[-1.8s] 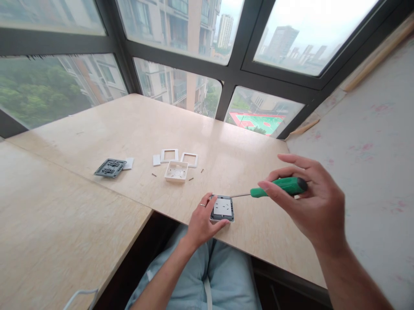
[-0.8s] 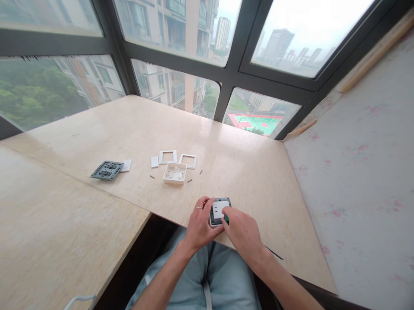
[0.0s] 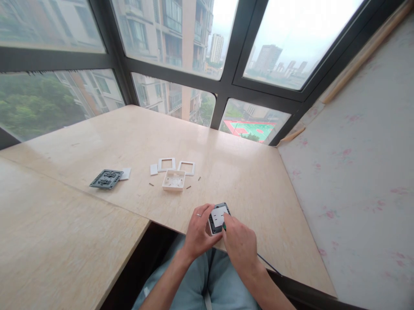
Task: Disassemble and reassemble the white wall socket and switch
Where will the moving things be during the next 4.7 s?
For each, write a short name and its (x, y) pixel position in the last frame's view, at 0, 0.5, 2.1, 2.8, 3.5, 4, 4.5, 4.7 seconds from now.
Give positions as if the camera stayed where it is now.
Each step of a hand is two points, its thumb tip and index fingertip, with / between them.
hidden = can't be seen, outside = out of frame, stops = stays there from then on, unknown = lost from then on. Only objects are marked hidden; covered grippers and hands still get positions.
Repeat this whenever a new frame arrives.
green-handled screwdriver: (236, 236) (234, 235) (227, 237) (230, 236) (234, 233) (236, 237) (240, 240) (238, 241)
white socket module with gray frame: (219, 217) (219, 217) (230, 197) (221, 196) (223, 201) (221, 203) stops
white plastic back box: (214, 229) (214, 229) (230, 190) hidden hidden hidden hidden hidden
left hand: (222, 230)/(216, 206) (220, 228)/(215, 207) (232, 204)/(232, 206) (216, 200)/(223, 193) (213, 203)/(229, 193) (215, 204)/(230, 191) stops
right hand: (229, 226)/(224, 224) (228, 225)/(224, 223) (227, 209)/(228, 209) (214, 206)/(222, 197) (215, 212)/(221, 191) (215, 207)/(217, 197) (214, 213)/(218, 201) (216, 215)/(219, 199)

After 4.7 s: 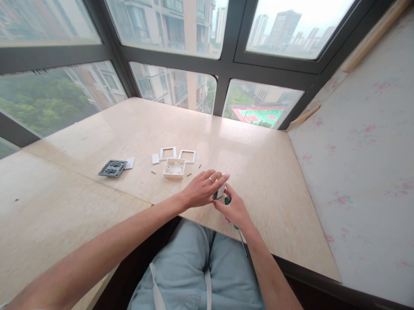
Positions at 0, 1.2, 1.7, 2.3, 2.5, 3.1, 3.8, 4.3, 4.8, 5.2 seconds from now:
green-handled screwdriver: (235, 225) (237, 222) (227, 221) (226, 223) (226, 223) (221, 219) (207, 212) (173, 206) (178, 208) (247, 203)
white socket module with gray frame: (220, 191) (230, 179) (220, 181) (218, 182) (217, 180) (206, 171) (133, 187) (123, 189) stops
left hand: (213, 192)/(228, 177) (207, 199)/(207, 179) (215, 193)/(218, 184) (216, 192)/(218, 188) (213, 191)/(216, 187) (198, 178)/(199, 177) (129, 193)/(129, 194) (115, 197)/(112, 197) (110, 203)/(106, 200) (203, 214)/(189, 189)
right hand: (214, 200)/(218, 185) (242, 184)/(225, 183) (230, 186)/(218, 188) (227, 186)/(220, 192) (226, 184)/(217, 188) (215, 182)/(210, 184) (188, 186)/(187, 185) (160, 182)/(164, 180) (163, 181)/(163, 180) (230, 176)/(230, 175)

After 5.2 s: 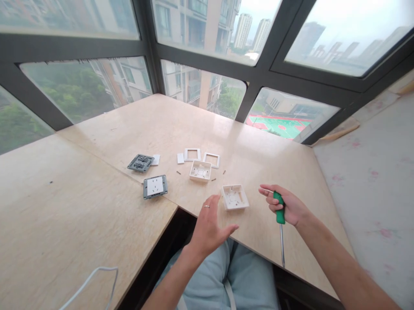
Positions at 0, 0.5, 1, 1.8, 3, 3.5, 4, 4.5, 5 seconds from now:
green-handled screwdriver: (281, 219) (259, 233) (205, 223) (227, 178) (210, 170) stops
white plastic back box: (235, 197) (228, 200) (183, 189) (178, 187) stops
left hand: (233, 224)/(221, 195) (228, 215)/(219, 192) (185, 202)/(178, 190) (223, 206)/(226, 199) (226, 199)/(231, 194) (253, 200)/(256, 200) (252, 201)/(255, 201) (250, 205)/(254, 204) (216, 203)/(219, 201)
right hand: (263, 188)/(263, 187) (237, 203)/(235, 199) (190, 196)/(193, 194) unknown

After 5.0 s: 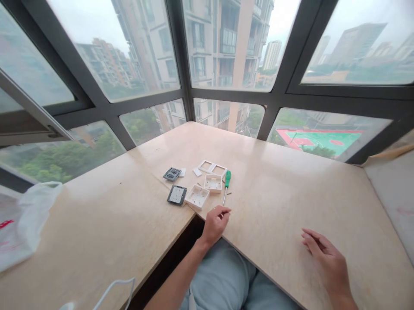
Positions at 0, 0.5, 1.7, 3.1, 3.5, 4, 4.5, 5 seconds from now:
white socket module with gray frame: (177, 195) (177, 195) (177, 195) (178, 193) (162, 175) (200, 175) (214, 180) (215, 180)
white plastic back box: (197, 196) (197, 196) (301, 240) (302, 246) stops
left hand: (227, 213)/(230, 212) (200, 205)/(187, 188) (288, 250)/(302, 220) (182, 201)/(181, 185) (154, 171)/(169, 170) (197, 175)/(204, 169) (216, 190)/(218, 170) (216, 191)/(219, 174)
right hand: (304, 233)/(302, 230) (299, 235)/(299, 231) (320, 232)/(315, 228) (313, 235)/(313, 233) (313, 235)/(312, 233) stops

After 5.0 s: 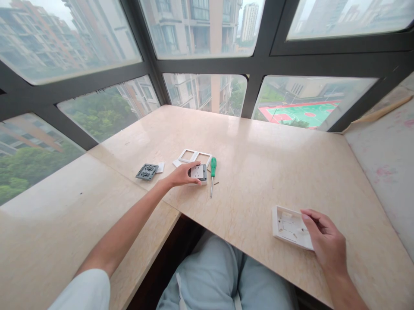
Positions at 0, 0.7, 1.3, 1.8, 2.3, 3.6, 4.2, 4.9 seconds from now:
left hand: (201, 184)/(202, 164) (192, 170)/(194, 158) (196, 184)/(198, 164) (196, 183)/(198, 165) (197, 185)/(197, 168) (197, 185)/(198, 167) (197, 189)/(195, 167) (197, 189)/(195, 166)

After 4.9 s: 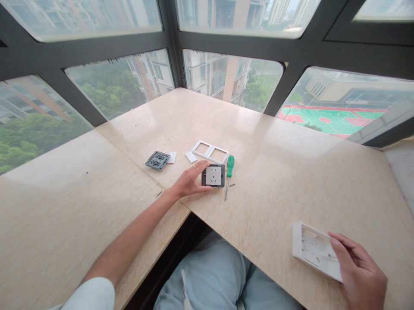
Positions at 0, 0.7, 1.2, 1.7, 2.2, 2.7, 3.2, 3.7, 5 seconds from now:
white socket module with gray frame: (213, 176) (213, 172) (213, 168) (285, 210) (323, 247) (321, 246) (322, 246) (321, 247) (322, 250)
white plastic back box: (317, 250) (317, 250) (317, 249) (318, 247) (341, 259) (335, 254) (327, 249) (324, 250) (327, 255)
left hand: (212, 188)/(213, 163) (213, 185)/(212, 163) (213, 180)/(212, 161) (278, 226)/(284, 191) (318, 268)/(322, 228) (324, 271)/(323, 230) (327, 271)/(320, 228) (320, 271)/(320, 228) (322, 281)/(321, 228)
right hand: (332, 238)/(331, 235) (331, 237)/(330, 234) (331, 237)/(329, 235) (348, 238)/(333, 234) (377, 252)/(353, 240) (343, 259)/(344, 241) (325, 260)/(333, 238) (322, 265)/(334, 240) (323, 273)/(336, 241)

